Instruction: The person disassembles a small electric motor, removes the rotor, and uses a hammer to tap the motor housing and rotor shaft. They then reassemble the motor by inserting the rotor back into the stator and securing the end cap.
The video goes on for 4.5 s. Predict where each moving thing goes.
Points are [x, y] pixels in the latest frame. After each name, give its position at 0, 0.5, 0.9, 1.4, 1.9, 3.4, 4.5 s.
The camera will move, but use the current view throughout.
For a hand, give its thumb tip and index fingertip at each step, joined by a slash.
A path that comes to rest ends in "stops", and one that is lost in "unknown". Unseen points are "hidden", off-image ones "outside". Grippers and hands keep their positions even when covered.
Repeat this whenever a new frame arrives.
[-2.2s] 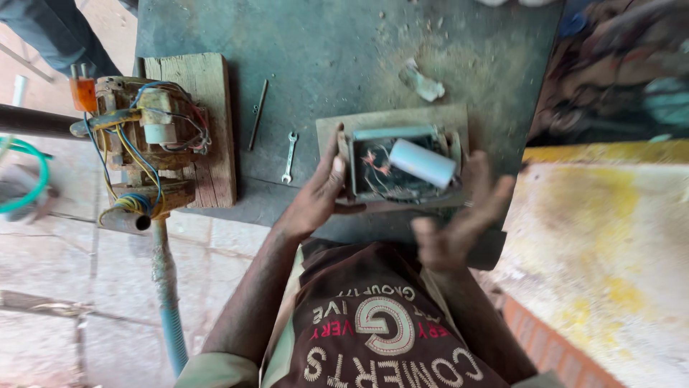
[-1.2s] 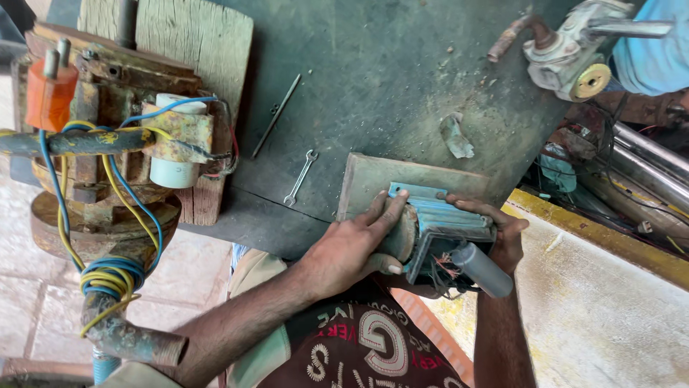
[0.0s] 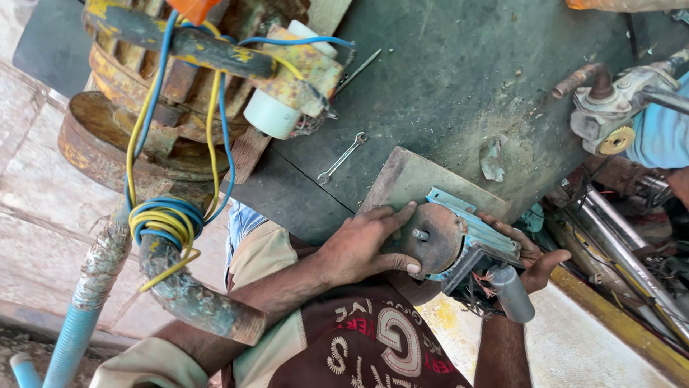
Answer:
small blue motor with capacitor on wooden base: [461, 244] [460, 246] [457, 243] [443, 219] [426, 224] [389, 233] [436, 253]
thick dark metal rod: hidden hidden hidden [427, 294] [427, 294] [427, 294] [518, 246]
left hand: [417, 274]/[411, 200] [417, 270]/[411, 216] [381, 228]/[368, 195] [365, 269]/[345, 236] [356, 236]/[352, 219] [370, 192]/[383, 162] [464, 220]/[457, 215]
right hand: [567, 258]/[499, 234] [565, 257]/[500, 236] [560, 246]/[502, 224] [488, 192]/[491, 177] [472, 211]/[470, 193] [403, 264]/[411, 260] [486, 248]/[501, 236]

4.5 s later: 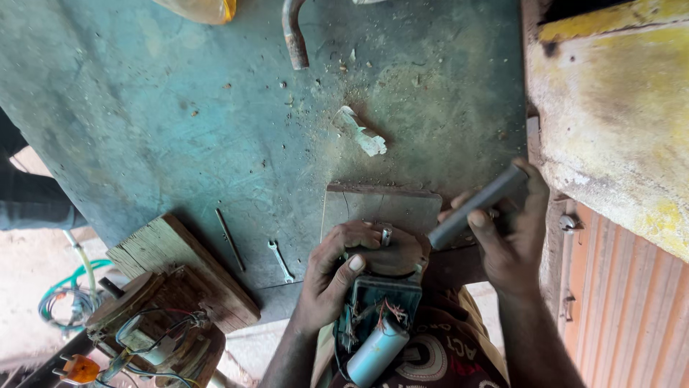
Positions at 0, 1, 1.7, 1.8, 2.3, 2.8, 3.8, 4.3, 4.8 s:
thick dark metal rod: [478, 205] [416, 185] [428, 191] [420, 207] [392, 186] [459, 143] [391, 202] [369, 185] [439, 194]
left hand: [360, 258]/[372, 241] [360, 259]/[371, 245] [358, 262]/[369, 247] [358, 261]/[368, 246] [350, 263]/[358, 250] [337, 264]/[355, 250] [317, 262]/[346, 250] [324, 262]/[346, 243] [326, 264]/[344, 246]
right hand: [473, 211]/[512, 158] [418, 188]/[436, 130] [426, 210]/[444, 160] [430, 209]/[450, 152] [400, 181]/[419, 137] [434, 173]/[466, 120] [402, 216]/[416, 164] [376, 188]/[395, 130] [446, 209]/[480, 156]

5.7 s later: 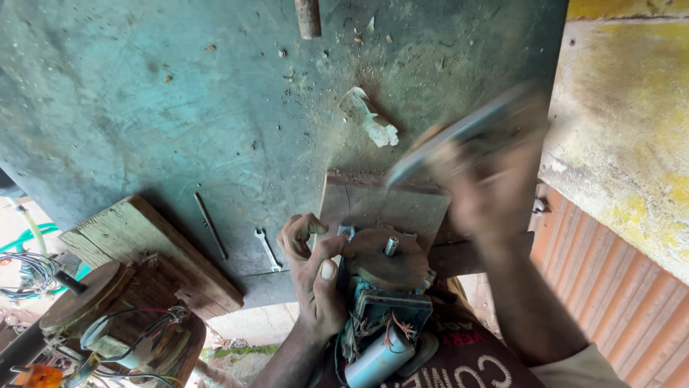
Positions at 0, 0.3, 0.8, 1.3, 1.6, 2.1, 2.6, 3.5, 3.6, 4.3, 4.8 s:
small blue motor with capacitor on wooden base: [383, 295] [381, 295] [364, 298] [359, 308] [358, 308] [360, 306] [370, 308] [369, 303] [370, 301] [366, 311] [353, 313]
thick dark metal rod: [458, 131] [449, 156] [504, 217] [524, 228] [599, 152] [426, 222] [389, 201] [477, 189] [580, 157] [450, 239] [403, 202]
left hand: [330, 269]/[345, 245] [327, 268]/[344, 249] [321, 271]/[352, 239] [333, 274]/[367, 258] [332, 274]/[363, 260] [332, 272]/[361, 257] [338, 267]/[369, 251] [340, 265]/[367, 251] [342, 265]/[369, 250] [341, 267]/[363, 252] [317, 272]/[339, 224]
right hand: [416, 164]/[451, 110] [443, 179]/[485, 122] [534, 242]/[514, 199] [542, 253]/[565, 197] [565, 180]/[587, 111] [463, 211]/[476, 144] [403, 183]/[415, 126] [480, 192]/[516, 128] [513, 187]/[576, 116] [444, 235]/[493, 156] [407, 195]/[433, 122]

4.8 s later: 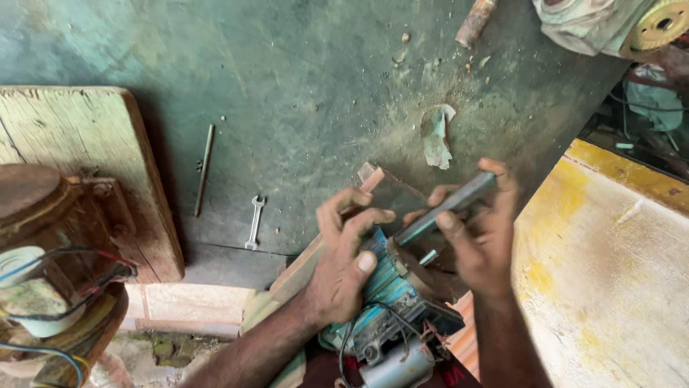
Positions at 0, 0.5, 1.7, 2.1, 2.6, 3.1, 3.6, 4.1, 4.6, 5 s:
small blue motor with capacitor on wooden base: [390, 300] [388, 295] [397, 297] [395, 300] [393, 296] [388, 304] [389, 299] [385, 296] [380, 291] [375, 345]
thick dark metal rod: [446, 208] [451, 208] [457, 215] [444, 218] [543, 234] [459, 240] [534, 197] [497, 188] [513, 234] [538, 317]
left hand: [365, 249]/[383, 208] [368, 246]/[386, 211] [383, 245]/[397, 246] [384, 244]/[396, 244] [384, 239]/[399, 240] [383, 240]/[391, 239] [378, 247]/[392, 241] [373, 248]/[386, 242] [365, 241]/[373, 233] [283, 324]/[304, 297]
right hand: [459, 203]/[507, 153] [453, 212]/[495, 161] [459, 219]/[501, 171] [467, 216]/[495, 178] [544, 238]/[613, 203] [461, 253]/[508, 196] [542, 195]/[612, 163] [490, 188]/[542, 148] [511, 240]/[565, 220] [535, 327]/[597, 321]

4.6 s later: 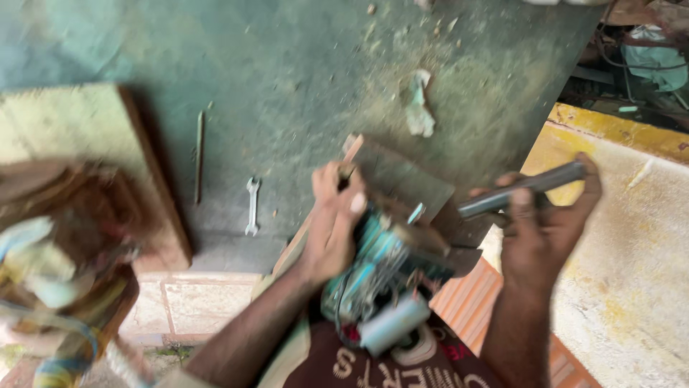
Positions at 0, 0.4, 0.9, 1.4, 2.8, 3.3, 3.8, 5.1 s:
small blue motor with capacitor on wooden base: [383, 254] [378, 301] [372, 321] [373, 318] [376, 291] [374, 266] [372, 282] [470, 329]
thick dark metal rod: [523, 189] [565, 276] [529, 331] outside outside outside outside [456, 370]
left hand: [359, 199]/[371, 197] [284, 284]/[304, 259] [292, 352]/[282, 327] [315, 313]/[341, 275] [299, 299]/[333, 271] [303, 281]/[319, 256] [302, 290]/[320, 269] [337, 314]/[510, 346]
right hand: [520, 193]/[578, 167] [562, 285]/[634, 272] [521, 334]/[564, 317] outside outside outside outside [450, 371]/[473, 369]

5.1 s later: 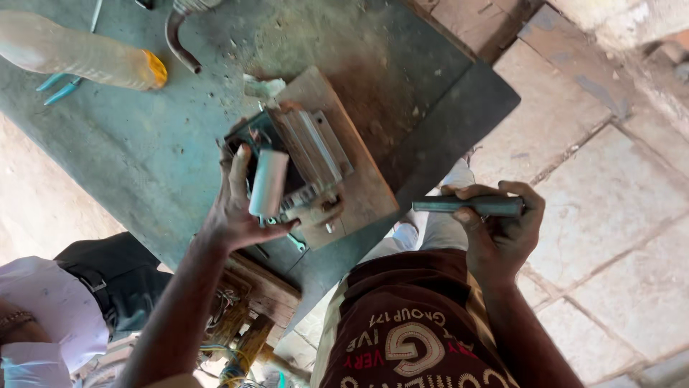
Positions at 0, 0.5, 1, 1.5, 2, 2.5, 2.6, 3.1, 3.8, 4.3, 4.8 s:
small blue motor with capacitor on wooden base: [291, 164] [320, 174] [323, 172] [320, 176] [357, 154] [376, 205] [367, 206] [378, 198] [380, 148] [332, 127] [361, 123]
thick dark metal rod: [468, 205] [439, 206] [435, 201] [463, 204] [531, 239] [483, 258] [474, 256] [479, 247] [531, 205] [432, 70] [388, 73]
left hand: [296, 229]/[246, 151] [315, 236]/[258, 162] [319, 240]/[267, 174] [315, 235]/[280, 172] [364, 191]/[292, 131] [372, 264]/[310, 192] [341, 277]/[303, 202] [412, 167]/[388, 145] [409, 126]/[391, 103] [308, 114]/[251, 94] [323, 148]/[323, 149]
right hand: [461, 211]/[499, 189] [441, 210]/[471, 202] [446, 204]/[474, 199] [461, 211]/[489, 209] [529, 244]/[558, 248] [485, 258]/[516, 255] [481, 256]/[512, 252] [485, 249]/[509, 246] [550, 207]/[573, 196] [393, 67]/[389, 59] [380, 104]/[387, 104]

